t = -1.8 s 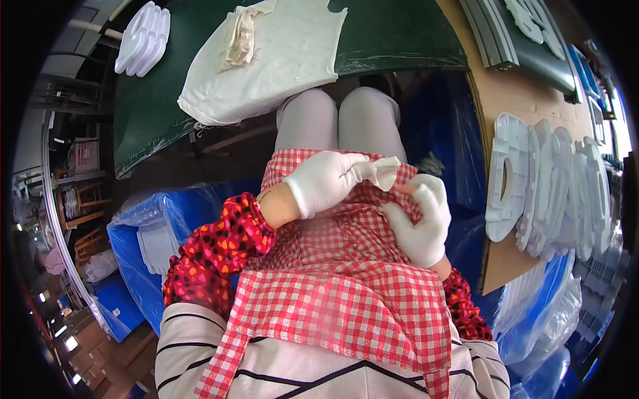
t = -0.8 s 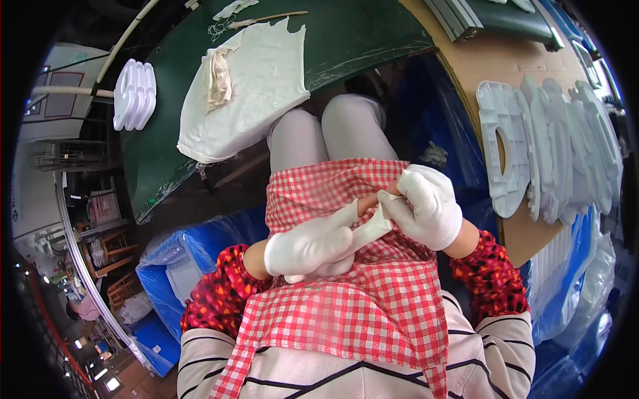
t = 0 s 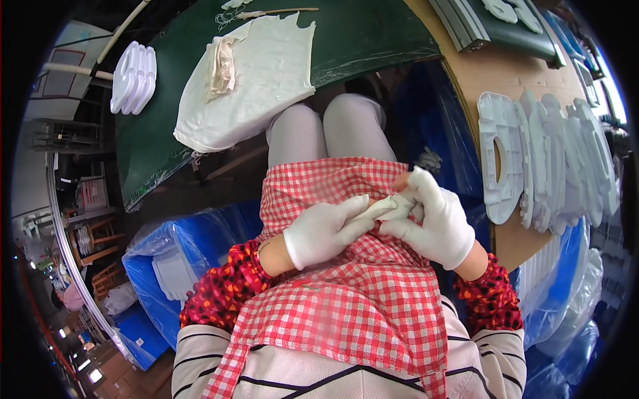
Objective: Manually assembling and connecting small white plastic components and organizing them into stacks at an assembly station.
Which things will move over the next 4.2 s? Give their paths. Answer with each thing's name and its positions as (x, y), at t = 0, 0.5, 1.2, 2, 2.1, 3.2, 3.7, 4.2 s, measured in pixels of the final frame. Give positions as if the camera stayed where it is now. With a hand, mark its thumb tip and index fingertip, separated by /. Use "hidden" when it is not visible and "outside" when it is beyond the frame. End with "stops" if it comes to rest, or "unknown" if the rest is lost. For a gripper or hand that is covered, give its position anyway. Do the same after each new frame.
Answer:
cloth-wrapped T-shaped tool: (384, 209) (385, 209) (377, 200) (377, 215) (378, 213) (393, 225) (371, 197) (344, 163)
left hand: (370, 223)/(371, 209) (369, 225)/(363, 218) (371, 205)/(388, 218) (370, 223)/(353, 206) (372, 223)/(355, 206) (364, 216)/(387, 213) (380, 187)/(379, 182) (334, 137)/(349, 131)
right hand: (393, 204)/(403, 192) (404, 198)/(407, 194) (392, 210)/(395, 205) (388, 208)/(395, 207) (391, 208)/(397, 207) (392, 200)/(388, 207) (395, 187)/(384, 165) (383, 173)/(388, 170)

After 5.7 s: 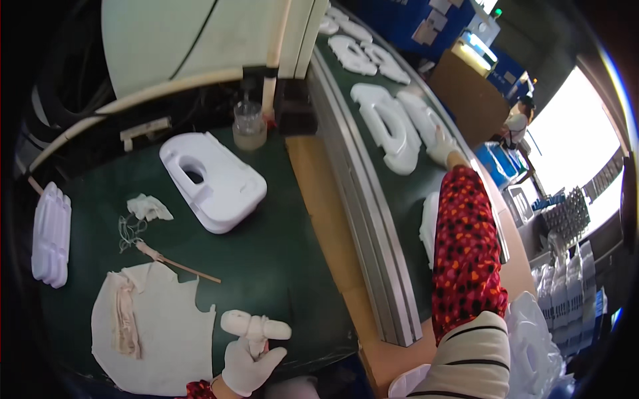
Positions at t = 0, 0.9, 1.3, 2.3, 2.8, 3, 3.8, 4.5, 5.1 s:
cloth-wrapped T-shaped tool: (256, 329) (463, 248) (442, 261) (456, 361) (416, 183) (418, 155) (452, 83) (435, 395) outside
white plastic handle panel: (420, 115) hidden (534, 361) (470, 379) (470, 379) (470, 379) (470, 379) (470, 379) hidden
white plastic handle panel: (429, 227) (445, 261) (430, 245) (490, 338) (481, 343) stops
white plastic handle panel: (474, 230) (474, 230) (474, 230) (474, 230) (482, 244) (468, 231) (556, 186) (564, 328) (530, 386)
white plastic handle panel: (387, 128) (387, 128) (387, 128) (387, 128) (387, 128) (385, 125) (547, 172) (557, 334) (516, 388)
left hand: (274, 347)/(265, 342) (434, 276)/(435, 258) (417, 289)/(429, 253) (466, 365)/(461, 374) (403, 222)/(402, 200) (400, 188)/(391, 163) (475, 114)/(445, 212) (453, 384)/outside outside
right hand: (424, 150)/(436, 121) (552, 376)/(575, 345) (501, 390)/(527, 363) (483, 398)/(498, 379) (501, 295)/(502, 279) (465, 262)/(473, 253) (463, 286)/(502, 240) (544, 325)/(555, 299) (522, 337)/(534, 314)

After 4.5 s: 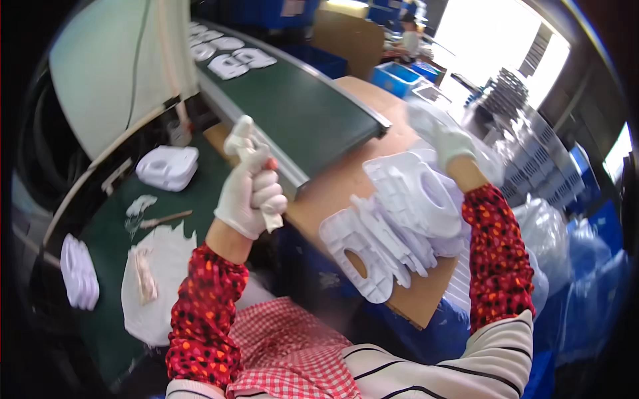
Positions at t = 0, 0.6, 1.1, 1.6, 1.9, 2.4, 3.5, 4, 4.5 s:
cloth-wrapped T-shaped tool: (245, 148) (196, 275) (206, 313) (184, 289) (161, 303) (92, 282) (106, 323) (198, 291) (274, 327)
thin white string: (133, 224) (133, 224) (133, 224) (133, 224) (135, 225) (113, 257) (234, 277) (217, 306) (237, 310)
white plastic handle panel: (449, 135) (445, 191) (371, 260) hidden hidden hidden hidden hidden hidden
white plastic handle panel: (444, 142) (431, 195) (357, 268) hidden hidden hidden hidden hidden hidden
left hand: (261, 148)/(266, 167) (213, 278)/(214, 301) (221, 316)/(219, 341) (196, 299)/(194, 297) (171, 308)/(180, 309) (99, 287)/(112, 286) (118, 323)/(121, 336) (201, 304)/(216, 312) (269, 346)/(255, 340)
right hand: (439, 148)/(432, 124) (412, 160)/(413, 141) (208, 329)/(189, 310) (175, 290)/(164, 282) (143, 254)/(143, 249) (109, 249)/(114, 249) (257, 253)/(263, 251) (223, 312)/(225, 307) (237, 304)/(238, 299)

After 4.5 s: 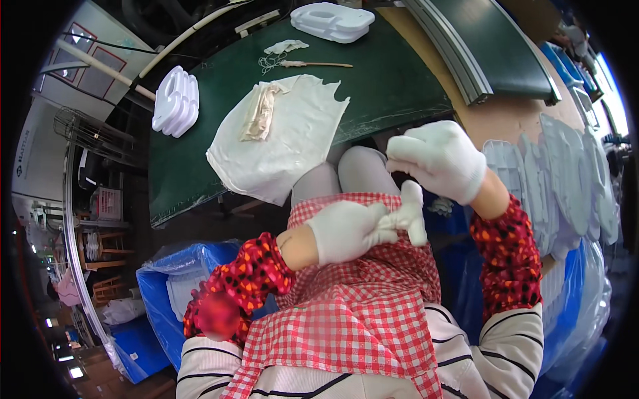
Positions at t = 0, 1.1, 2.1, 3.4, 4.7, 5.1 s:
cloth-wrapped T-shaped tool: (407, 214) (378, 193) (320, 105) (353, 127) (374, 138) (384, 150)
thin white string: (389, 172) (405, 192) (348, 145) (373, 162) (383, 168) (370, 183)
left hand: (391, 233)/(374, 219) (373, 206)/(365, 210) (325, 133)/(305, 145) (353, 143)/(343, 147) (355, 157)/(350, 149) (362, 160)/(355, 158)
right hand: (396, 164)/(404, 158) (455, 158)/(447, 181) (370, 174)/(375, 172) (388, 173)/(394, 175) (383, 181)/(393, 190) (363, 201)/(374, 204)

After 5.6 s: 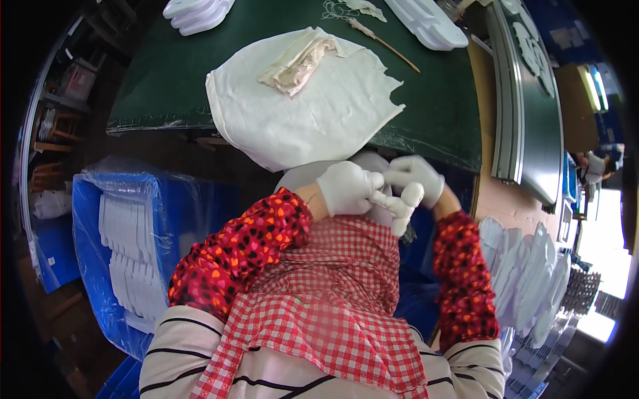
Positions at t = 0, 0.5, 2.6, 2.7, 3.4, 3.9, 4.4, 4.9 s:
cloth-wrapped T-shaped tool: (399, 206) (388, 135) (392, 153) (398, 175) (365, 137) (362, 106) (380, 116) (359, 115)
thin white string: (388, 191) (384, 168) (378, 184) (374, 181) (351, 170) (376, 162) (366, 130) (332, 185)
left hand: (374, 195)/(366, 189) (377, 159)/(377, 155) (366, 176)/(354, 172) (353, 190)/(347, 183) (349, 163)/(347, 187) (339, 131)/(345, 146) (356, 133)/(358, 137) (341, 135)/(338, 133)
right hand: (386, 178)/(388, 180) (384, 189)/(389, 190) (421, 168)/(412, 192) (375, 187)/(373, 203) (400, 164)/(388, 188) (414, 167)/(391, 183) (358, 137)/(355, 140) (335, 211)/(351, 226)

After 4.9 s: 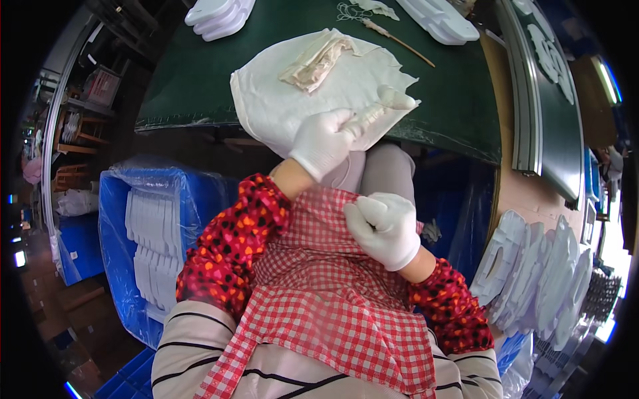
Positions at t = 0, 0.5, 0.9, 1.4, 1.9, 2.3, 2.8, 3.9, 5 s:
cloth-wrapped T-shaped tool: (379, 109) (397, 122) (411, 123) (411, 131) (397, 162) (392, 249) (395, 276) (373, 176) (397, 189)
thin white string: (354, 175) (400, 155) (383, 137) (396, 146) (362, 178) (372, 225) (353, 213) (345, 208) hidden
left hand: (363, 128)/(360, 127) (374, 141)/(375, 141) (378, 144)/(374, 147) (377, 154)/(384, 178) (368, 176)/(359, 176) (356, 257)/(343, 239) (363, 277)/(353, 262) (344, 195)/(354, 193) (356, 184)/(346, 186)
right hand: (357, 199)/(372, 213) (414, 168)/(418, 158) (386, 144)/(391, 144) (411, 145)/(410, 154) (356, 182)/(364, 189) (383, 183)/(385, 189) (360, 206)/(356, 200) (372, 202)/(361, 207) (353, 184)/(354, 195)

